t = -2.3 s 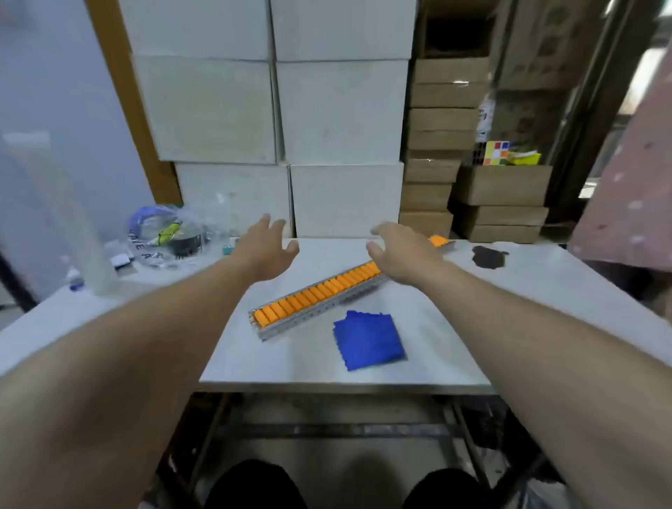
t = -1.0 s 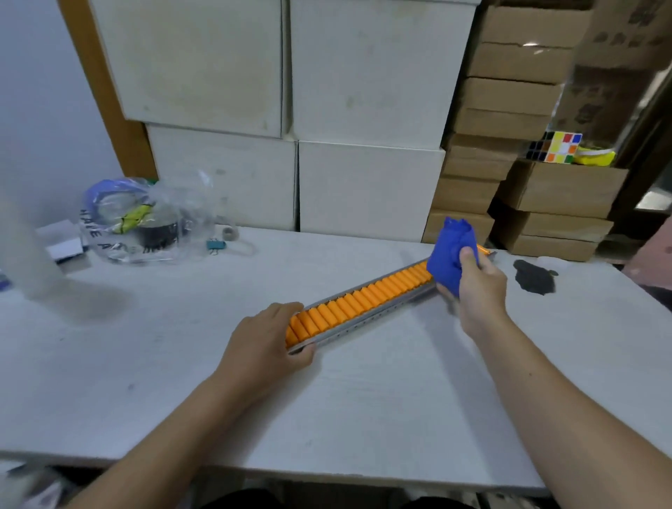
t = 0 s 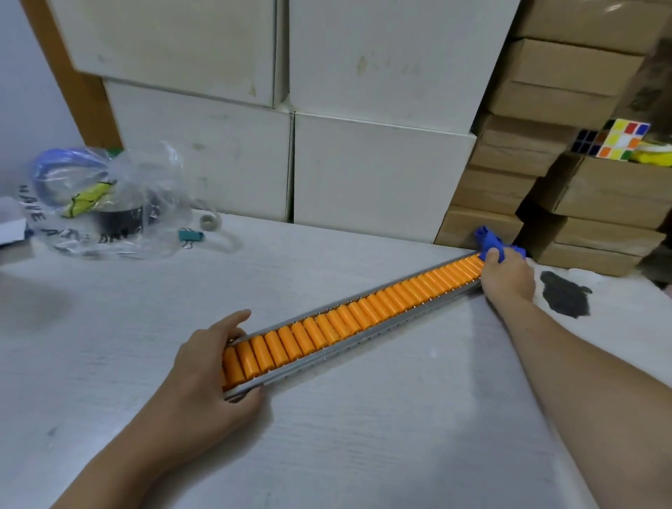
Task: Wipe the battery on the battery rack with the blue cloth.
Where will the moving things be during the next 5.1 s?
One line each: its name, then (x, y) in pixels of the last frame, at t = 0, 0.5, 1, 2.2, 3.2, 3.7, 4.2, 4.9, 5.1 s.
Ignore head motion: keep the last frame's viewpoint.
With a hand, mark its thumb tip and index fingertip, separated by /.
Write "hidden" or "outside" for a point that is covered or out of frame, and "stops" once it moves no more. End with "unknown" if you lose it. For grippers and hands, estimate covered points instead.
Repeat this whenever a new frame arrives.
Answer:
blue cloth: (495, 245) (461, 261) (338, 307) (302, 395) (313, 446) stops
left hand: (263, 396)/(255, 313) (231, 411)/(226, 334) (231, 417)/(214, 337) (239, 419)/(199, 313) (243, 419)/(214, 329) (243, 417)/(214, 329) (245, 429)/(211, 330) (307, 395)/(294, 319) (358, 394)/(353, 321)
right hand: (497, 249)/(498, 257) (462, 270)/(461, 276) (327, 334)/(329, 313) (303, 460)/(294, 427) (262, 390)/(267, 330) (341, 341)/(341, 299) (404, 306)/(395, 277) (460, 272)/(450, 255) (473, 263)/(464, 251)

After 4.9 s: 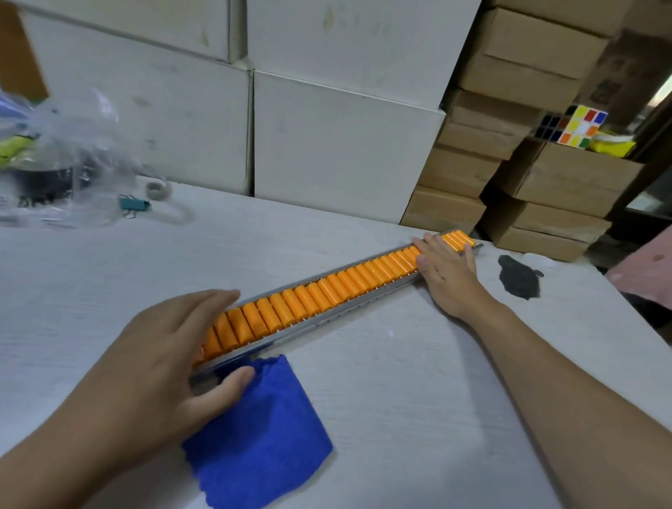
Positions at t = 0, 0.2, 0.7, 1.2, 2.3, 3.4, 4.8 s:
blue cloth: (259, 436) (259, 436) (259, 436) (246, 433) (480, 226) (413, 248) (149, 346)
left hand: (250, 376)/(242, 295) (307, 373)/(307, 299) (253, 385)/(257, 300) (228, 380)/(221, 300) (201, 395)/(168, 300) (183, 399)/(150, 310) (162, 387)/(135, 302)
right hand: (421, 252)/(413, 236) (435, 244)/(428, 232) (458, 234)/(453, 227) (256, 460)/(253, 451) (496, 224)/(482, 230) (415, 258)/(412, 266) (132, 369)/(127, 391)

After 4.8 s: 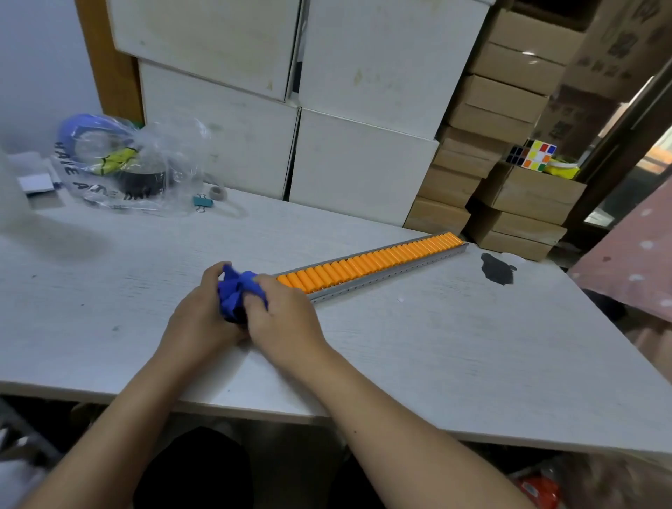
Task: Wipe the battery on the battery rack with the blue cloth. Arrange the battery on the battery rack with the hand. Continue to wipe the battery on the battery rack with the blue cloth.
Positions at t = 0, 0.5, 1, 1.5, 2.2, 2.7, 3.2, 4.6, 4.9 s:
blue cloth: (239, 292) (317, 302) (324, 349) (325, 349) (336, 356) (336, 356) (336, 356) (327, 361) (309, 335)
left hand: (249, 319)/(229, 262) (262, 322)/(237, 259) (268, 318)/(247, 263) (273, 321)/(251, 266) (279, 316)/(261, 268) (268, 322)/(248, 275) (267, 318)/(246, 273) (271, 318)/(242, 259) (269, 319)/(241, 260)
right hand: (248, 292)/(246, 305) (334, 308)/(315, 285) (304, 379)/(307, 339) (306, 377)/(313, 331) (418, 232)/(423, 231) (432, 226)/(439, 236) (403, 244)/(411, 246) (316, 389)/(322, 330) (311, 343)/(302, 326)

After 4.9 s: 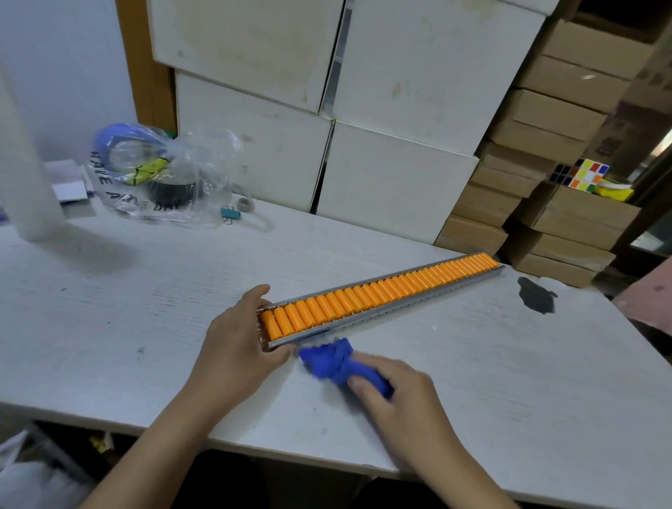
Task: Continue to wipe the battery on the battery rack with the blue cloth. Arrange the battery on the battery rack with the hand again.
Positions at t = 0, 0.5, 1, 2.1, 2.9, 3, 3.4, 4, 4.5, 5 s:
blue cloth: (338, 364) (278, 325) (319, 313) (433, 270) (481, 252) (482, 251) (495, 244) (383, 413) (384, 406) (384, 406)
left hand: (296, 345)/(270, 281) (288, 350)/(268, 281) (303, 352)/(285, 291) (340, 333)/(316, 308) (334, 345)/(319, 312) (329, 350)/(317, 313) (332, 346)/(320, 295) (300, 349)/(275, 287) (305, 347)/(267, 286) (302, 346)/(263, 289)
right hand: (343, 378)/(335, 361) (286, 337)/(268, 315) (331, 322)/(314, 296) (447, 278)/(434, 257) (494, 260)/(489, 246) (494, 260)/(491, 247) (508, 258)/(502, 238) (404, 433)/(369, 388) (300, 349)/(287, 309) (298, 338)/(281, 307)

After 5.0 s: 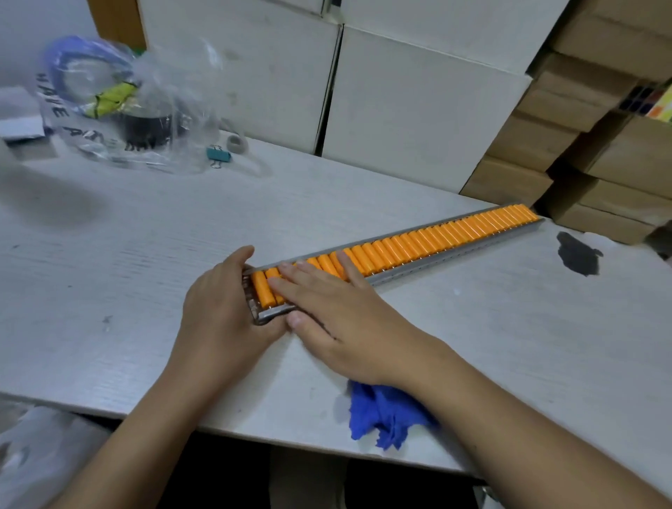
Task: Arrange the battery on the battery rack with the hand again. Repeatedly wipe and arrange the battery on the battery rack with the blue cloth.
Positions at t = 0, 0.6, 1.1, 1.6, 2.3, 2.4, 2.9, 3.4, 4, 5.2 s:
blue cloth: (386, 411) (386, 411) (386, 411) (386, 411) (386, 411) (386, 411) (386, 411) (386, 411) (386, 411) (527, 192)
left hand: (297, 318)/(252, 247) (294, 320)/(254, 246) (295, 317)/(256, 243) (291, 324)/(248, 236) (293, 318)/(258, 245) (294, 319)/(260, 249) (310, 312)/(292, 246) (317, 312)/(308, 248) (318, 308)/(301, 245) (310, 311)/(298, 244)
right hand: (292, 309)/(272, 270) (528, 212)/(525, 201) (438, 287)/(420, 267) (251, 332)/(242, 277) (355, 282)/(355, 239) (370, 277)/(369, 236) (440, 246)/(439, 221) (503, 214)/(495, 205) (505, 205)/(501, 197) (525, 202)/(518, 207)

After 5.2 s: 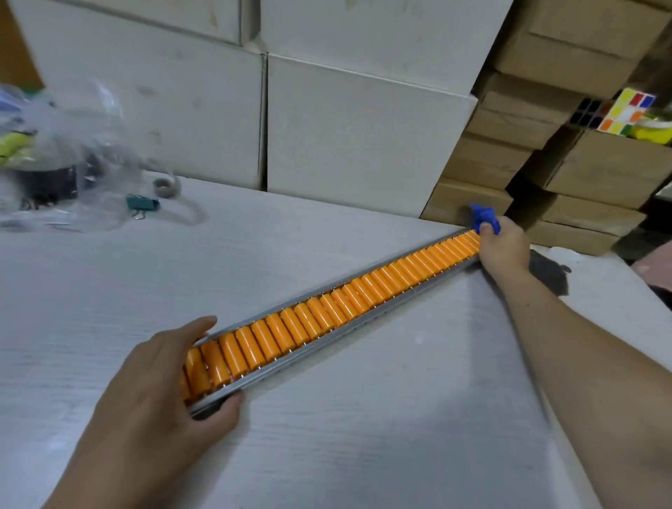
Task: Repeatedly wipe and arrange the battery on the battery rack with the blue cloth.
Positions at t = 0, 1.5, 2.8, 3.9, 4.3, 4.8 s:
blue cloth: (485, 218) (197, 353) (488, 218) (326, 289) (173, 360) (290, 416)
left hand: (236, 403)/(222, 316) (190, 416)/(172, 316) (208, 429)/(197, 317) (196, 440)/(165, 334) (160, 405)/(141, 316) (202, 423)/(114, 303)
right hand: (486, 223)/(481, 228) (173, 392)/(190, 392) (491, 226)/(487, 232) (312, 316)/(314, 320) (119, 422)/(142, 426) outside/(247, 417)

